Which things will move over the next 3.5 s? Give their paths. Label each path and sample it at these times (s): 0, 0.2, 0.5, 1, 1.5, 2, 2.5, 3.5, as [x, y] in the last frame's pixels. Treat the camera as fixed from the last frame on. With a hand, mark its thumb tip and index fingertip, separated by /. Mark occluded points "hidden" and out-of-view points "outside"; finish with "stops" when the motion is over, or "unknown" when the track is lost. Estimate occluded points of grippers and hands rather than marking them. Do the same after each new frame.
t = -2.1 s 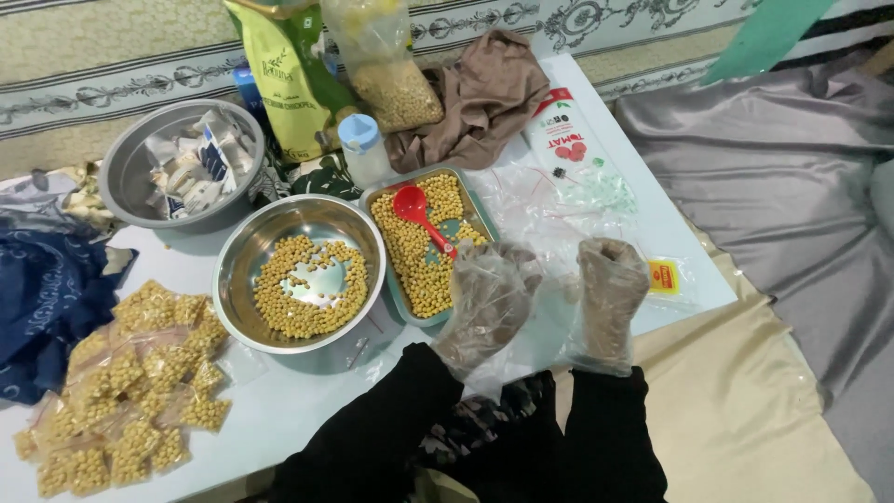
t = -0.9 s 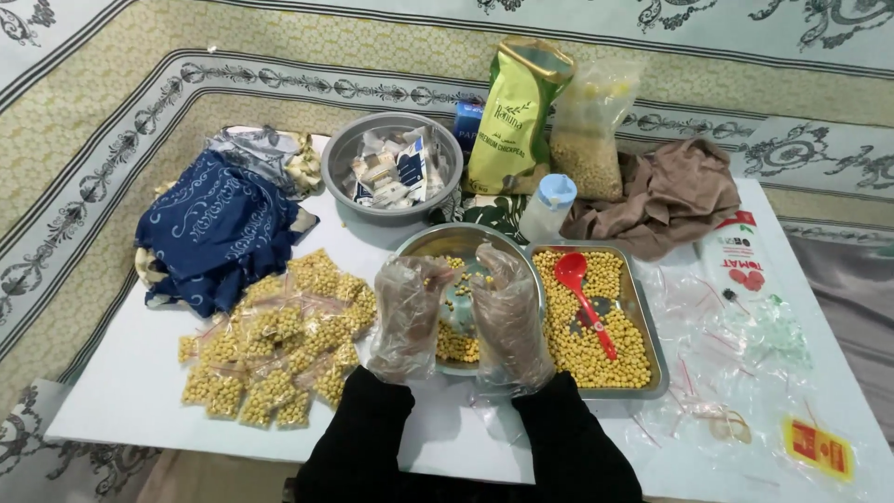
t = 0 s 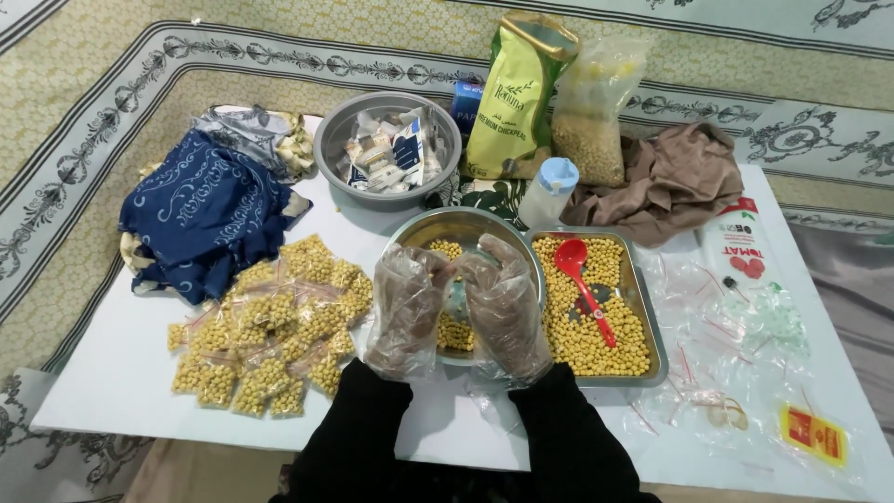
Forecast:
right hand: [469, 268]/[480, 252] [466, 271]/[467, 258] [461, 274]/[465, 255] [459, 265]/[482, 234] [466, 273]/[486, 247] [461, 265]/[463, 261] [456, 283]/[452, 273] [449, 284]/[483, 234]

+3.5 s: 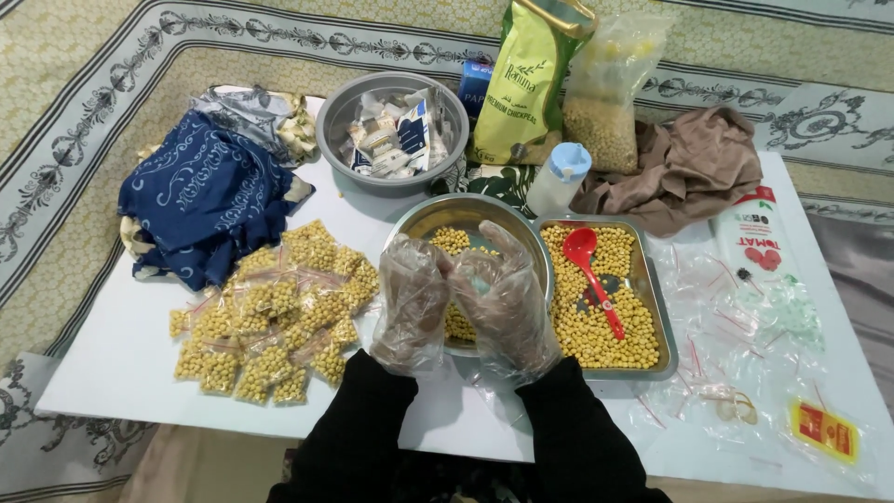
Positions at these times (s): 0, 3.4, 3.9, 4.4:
left hand: [465, 259]/[453, 268] [479, 265]/[455, 257] [482, 267]/[455, 257] [485, 278]/[464, 265]
right hand: [457, 273]/[493, 221] [498, 267]/[487, 262] [484, 292]/[472, 275] [474, 270]/[459, 262]

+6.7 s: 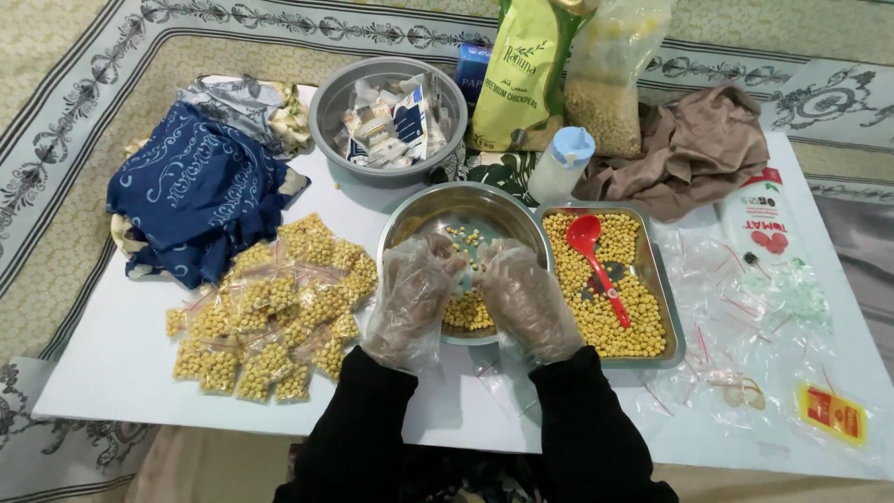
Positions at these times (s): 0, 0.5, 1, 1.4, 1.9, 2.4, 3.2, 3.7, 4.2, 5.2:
left hand: [472, 259]/[455, 247] [482, 273]/[461, 262] [467, 251]/[441, 242] [473, 267]/[455, 252] [477, 260]/[451, 239] [474, 268]/[468, 252] [474, 268]/[465, 249] [461, 254]/[459, 251] [484, 277]/[471, 252] [482, 271]/[470, 256]
right hand: [470, 284]/[472, 267] [462, 269]/[462, 269] [474, 299]/[467, 280] [488, 271]/[487, 255] [477, 284]/[488, 266] [484, 269]/[482, 260] [515, 276]/[493, 269] [478, 293]/[479, 263] [478, 267]/[476, 267] [485, 266]/[480, 261]

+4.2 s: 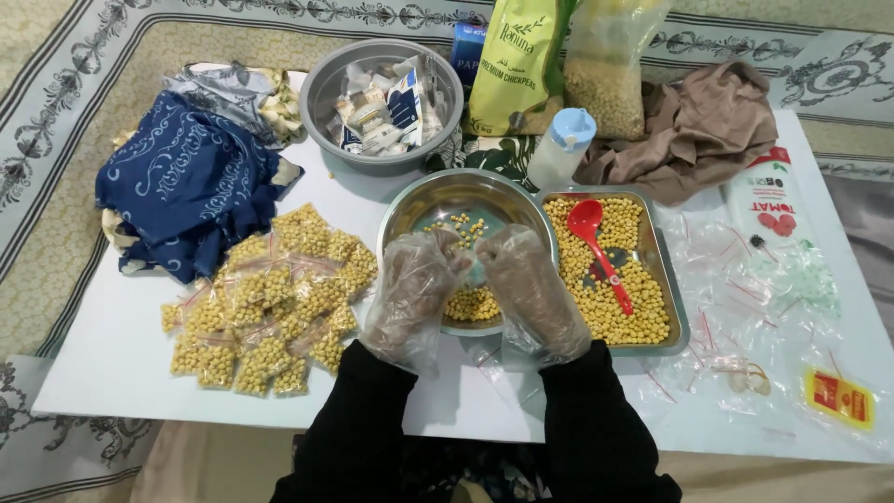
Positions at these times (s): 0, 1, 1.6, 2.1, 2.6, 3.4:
left hand: [480, 268]/[467, 242] [478, 262]/[467, 246] [469, 252]/[454, 234] [489, 268]/[471, 242] [473, 250]/[462, 229] [473, 258]/[459, 240]
right hand: [474, 258]/[472, 258] [482, 256]/[477, 252] [514, 268]/[494, 265] [465, 248]/[460, 245] [512, 269]/[488, 264] [510, 267]/[480, 257]

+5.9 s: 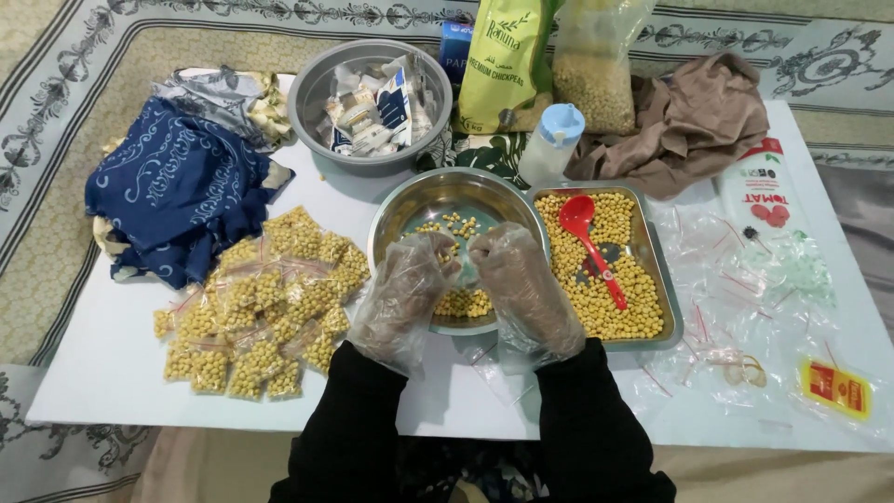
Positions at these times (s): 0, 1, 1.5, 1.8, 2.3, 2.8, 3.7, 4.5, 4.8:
small clear zip bag: [451, 257] [455, 248] [454, 260] [456, 264] [455, 263] [454, 262] [469, 244] [448, 260] [451, 257]
left hand: [468, 265]/[454, 244] [480, 271]/[462, 242] [447, 241]/[452, 252] [452, 246]/[454, 256] [450, 241]/[452, 254] [448, 241]/[448, 255] [463, 254]/[460, 252] [441, 241]/[446, 250] [436, 240]/[443, 249]
right hand: [469, 265]/[469, 253] [473, 241]/[470, 237] [459, 244]/[450, 242] [452, 245]/[446, 236] [454, 250]/[455, 252] [460, 242]/[459, 255] [477, 220]/[475, 237] [455, 245]/[456, 256] [452, 245]/[456, 255]

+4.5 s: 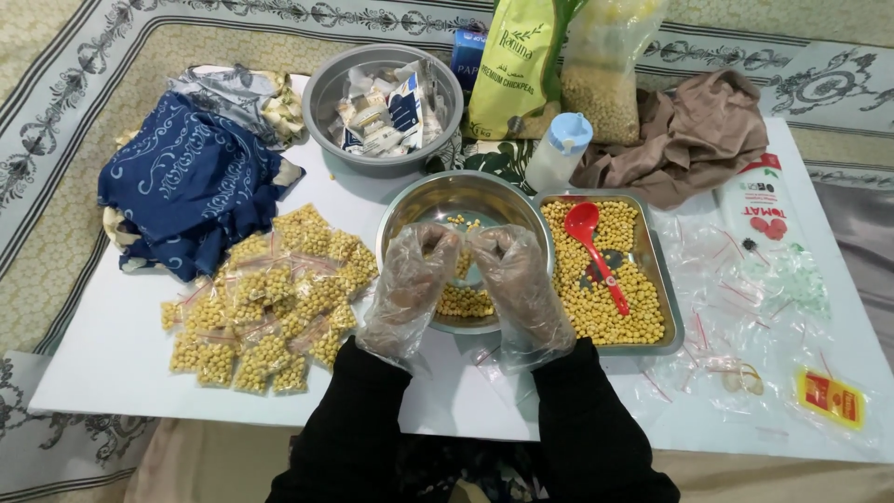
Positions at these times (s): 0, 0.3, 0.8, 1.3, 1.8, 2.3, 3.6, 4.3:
small clear zip bag: [462, 257] [465, 255] [464, 260] [469, 257] [471, 259] [468, 257] [472, 247] [365, 272]
left hand: [456, 238]/[460, 248] [451, 237]/[457, 247] [454, 238]/[458, 249] [466, 243]/[470, 245] [468, 240]/[471, 248] [463, 241]/[466, 248] [498, 242]/[484, 240] [365, 282]/[354, 263]
right hand: [470, 243]/[469, 254] [467, 243]/[470, 253] [465, 245]/[467, 259] [462, 244]/[467, 251] [463, 250]/[461, 247] [463, 242]/[463, 246] [485, 244]/[491, 245] [377, 270]/[383, 280]

